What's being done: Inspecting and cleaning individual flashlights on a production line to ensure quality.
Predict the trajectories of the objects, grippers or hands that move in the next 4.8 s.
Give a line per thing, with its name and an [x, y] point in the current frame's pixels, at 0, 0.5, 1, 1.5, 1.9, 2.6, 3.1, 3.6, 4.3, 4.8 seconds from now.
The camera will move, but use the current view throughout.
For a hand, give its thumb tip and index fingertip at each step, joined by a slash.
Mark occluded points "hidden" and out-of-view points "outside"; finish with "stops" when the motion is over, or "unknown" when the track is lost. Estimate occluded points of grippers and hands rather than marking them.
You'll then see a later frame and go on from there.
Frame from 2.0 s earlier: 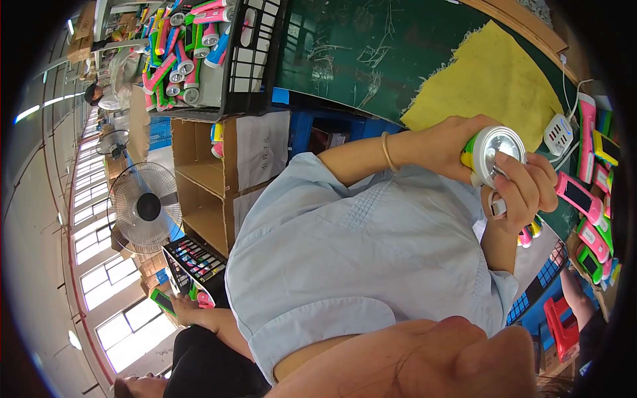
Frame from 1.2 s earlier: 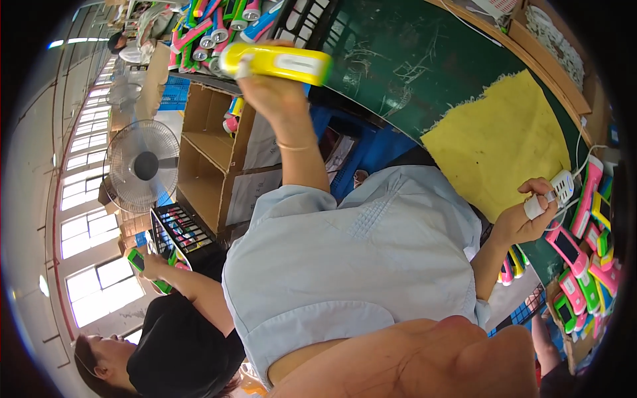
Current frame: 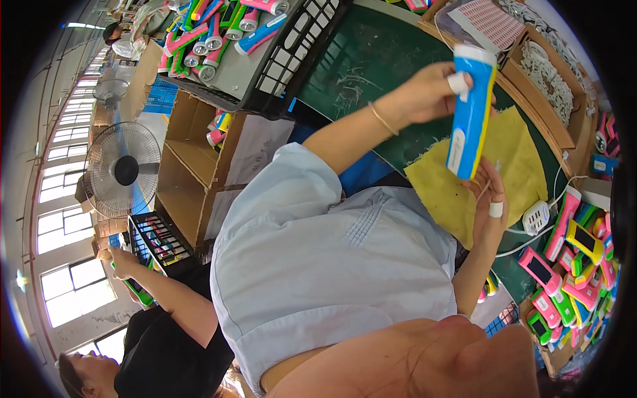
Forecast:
blue and yellow flashlight: [471, 111] [476, 179] [500, 153] [501, 109] [497, 156] [500, 151] [491, 167] [476, 153] [481, 190] [471, 224]
white charging cable: [513, 233] [502, 235] [504, 245] [527, 242] [536, 237] [512, 213] [479, 223] [502, 246] [510, 239] [511, 250]
left hand: [471, 81]/[484, 77] [486, 179]/[498, 168] [521, 136]/[518, 143] [512, 138]/[492, 86] [512, 141]/[517, 146] [519, 132]/[519, 135] [514, 143]/[512, 148] [473, 109]/[499, 134] [475, 215]/[497, 194] [459, 233]/[486, 208]
right hand: [496, 189]/[481, 165] [464, 203]/[459, 196] [478, 203]/[475, 194] [508, 211]/[509, 196] [503, 197]/[507, 191] [492, 216]/[497, 206] [487, 218]/[490, 210] [437, 234]/[473, 211] [442, 221]/[474, 189] [486, 214]/[483, 207]

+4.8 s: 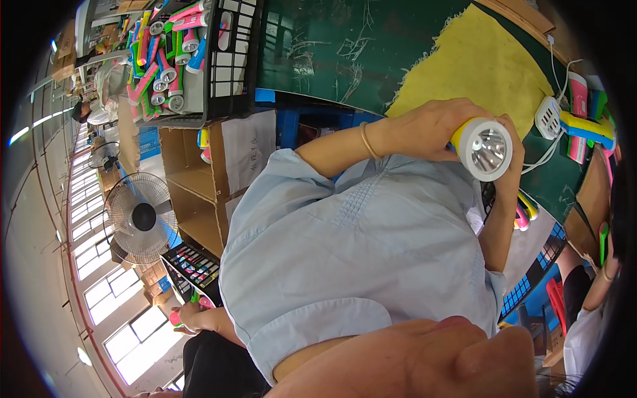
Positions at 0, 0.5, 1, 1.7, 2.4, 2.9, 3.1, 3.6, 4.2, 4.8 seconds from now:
blue and yellow flashlight: [480, 145] [473, 97] [476, 83] [470, 89] [467, 86] [603, 164] hidden hidden hidden hidden
pink and green flashlight: hidden hidden hidden hidden hidden hidden hidden outside outside [466, 77]
white charging cable: [535, 164] [546, 162] [542, 164] [531, 148] [533, 146] [561, 151] [560, 148] [575, 166] [568, 121] [528, 155]
left hand: [469, 160]/[487, 121] [483, 127]/[477, 72] [486, 108]/[468, 61] [459, 30]/[473, 38] [423, 20]/[481, 58] [489, 50]/[496, 51] [484, 58]/[491, 58] outside outside [483, 68]/[479, 56]
right hand: [493, 130]/[488, 124] [497, 122]/[494, 124] [492, 102]/[491, 98] [476, 103]/[459, 93] [470, 103]/[464, 87] [599, 177]/[602, 162] [592, 183]/[602, 183] [583, 176]/[606, 187] [536, 112]/[541, 89] [482, 109]/[483, 95]

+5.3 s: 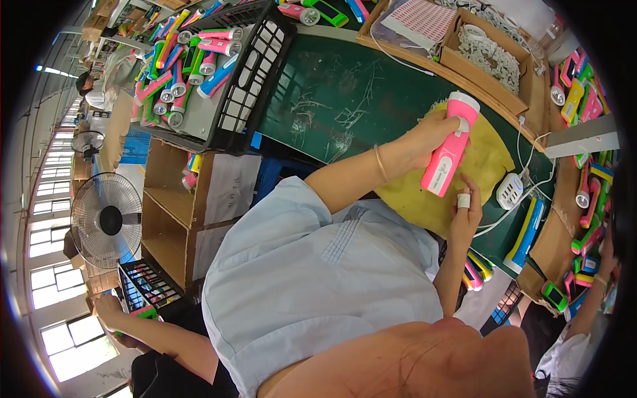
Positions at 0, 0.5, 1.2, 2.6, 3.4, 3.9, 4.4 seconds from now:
pink and green flashlight: [449, 145] [441, 104] [443, 140] [441, 148] [435, 150] [441, 162] [445, 154]
white charging cable: [488, 227] [515, 201] [494, 210] [483, 219] [501, 215] stops
left hand: [467, 126]/[469, 123] [459, 101]/[442, 81] [438, 109]/[466, 116] [432, 129]/[456, 130] [456, 157]/[443, 133] [450, 183]/[447, 141] [452, 174]/[446, 130]
right hand: [465, 189]/[465, 175] [475, 178]/[473, 168] [434, 186]/[438, 169] [434, 178]/[452, 165] [467, 180]/[460, 183] [460, 175]/[459, 178] [462, 175]/[461, 170]

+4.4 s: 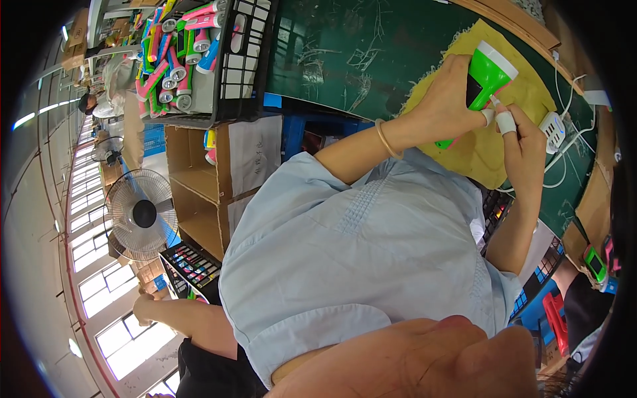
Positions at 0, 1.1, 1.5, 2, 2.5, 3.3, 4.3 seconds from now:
pink and green flashlight: [479, 92] [480, 107] [475, 84] [541, 112] [612, 196] stops
pink and yellow flashlight: hidden hidden hidden hidden outside [480, 118] [484, 45]
white charging cable: [552, 169] [524, 138] [533, 174] [568, 136] [550, 181] [527, 172] [558, 156]
left hand: [489, 116]/[475, 64] [492, 129]/[493, 91] [439, 19]/[476, 47] [478, 20]/[482, 21] outside [492, 113]/[500, 101] [506, 72]/[465, 20]
right hand: [501, 117]/[499, 111] [523, 92]/[503, 81] [481, 110]/[487, 92] [553, 124]/[534, 110] [564, 160]/[559, 139] [471, 127]/[481, 109] [524, 135]/[519, 121]

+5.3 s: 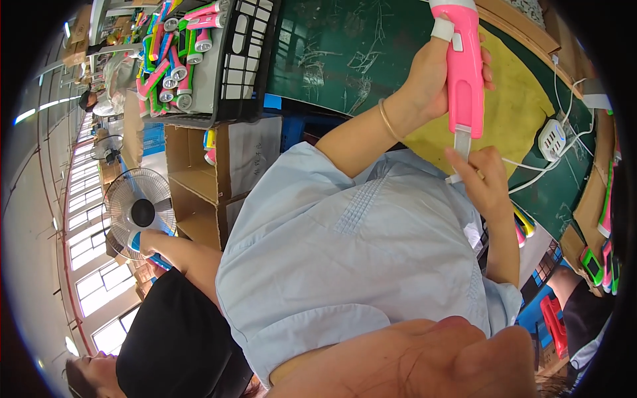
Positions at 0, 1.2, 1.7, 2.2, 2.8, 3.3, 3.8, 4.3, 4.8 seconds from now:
pink and yellow flashlight: [462, 68] [328, 94] [160, 194] hidden hidden [181, 248] [188, 253] stops
yellow and green flashlight: outside outside outside outside outside outside outside outside [541, 112]
white charging cable: [523, 166] hidden hidden hidden hidden hidden [532, 171] [532, 171] [548, 161]
left hand: [444, 19]/[479, 42] [330, 75]/[324, 68] [177, 157]/[153, 172] [176, 188]/[158, 189] [178, 230]/[164, 235] [178, 223]/[166, 235] outside outside [471, 110]/[478, 65]
right hand: [463, 167]/[458, 143] [484, 101]/[480, 97] [462, 100]/[462, 99] [460, 86]/[461, 85] [457, 89]/[459, 88] [466, 102]/[469, 102] [489, 121]/[486, 101] [496, 124]/[480, 109] [512, 140]/[518, 130]

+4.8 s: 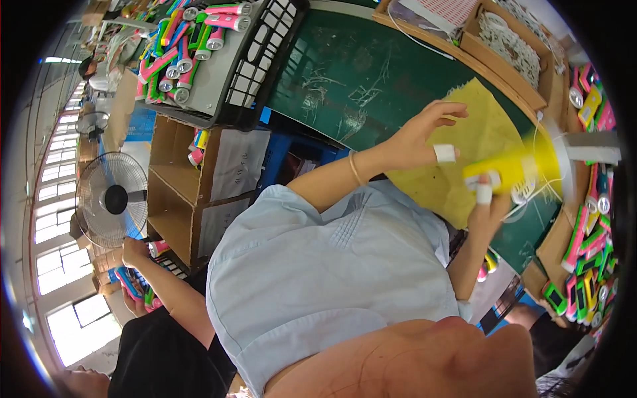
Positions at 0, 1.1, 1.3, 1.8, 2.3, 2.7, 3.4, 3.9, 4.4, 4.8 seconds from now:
yellow and green flashlight: [518, 166] [468, 94] [476, 114] [471, 125] [471, 209] [468, 167] [463, 158] [479, 152] [472, 143] [464, 143]
white charging cable: [518, 207] [533, 195] [535, 195] [520, 211] [512, 220] [511, 215] [523, 225] [525, 222] [509, 219] [506, 223]
left hand: [456, 157]/[471, 120] [479, 98]/[456, 54] [480, 100]/[482, 91] [481, 116]/[486, 107] [467, 211]/[488, 184] [463, 195]/[470, 143] [469, 183]/[471, 141] [481, 180]/[475, 134] [482, 120]/[489, 118] [457, 90]/[479, 114]
right hand: [488, 187]/[494, 179] [506, 185]/[502, 171] [495, 177]/[495, 169] [454, 197]/[461, 182] [445, 192]/[461, 175] [479, 190]/[472, 189] [482, 177]/[481, 181] [487, 172]/[486, 174] [467, 172]/[473, 158] [467, 166]/[475, 152]

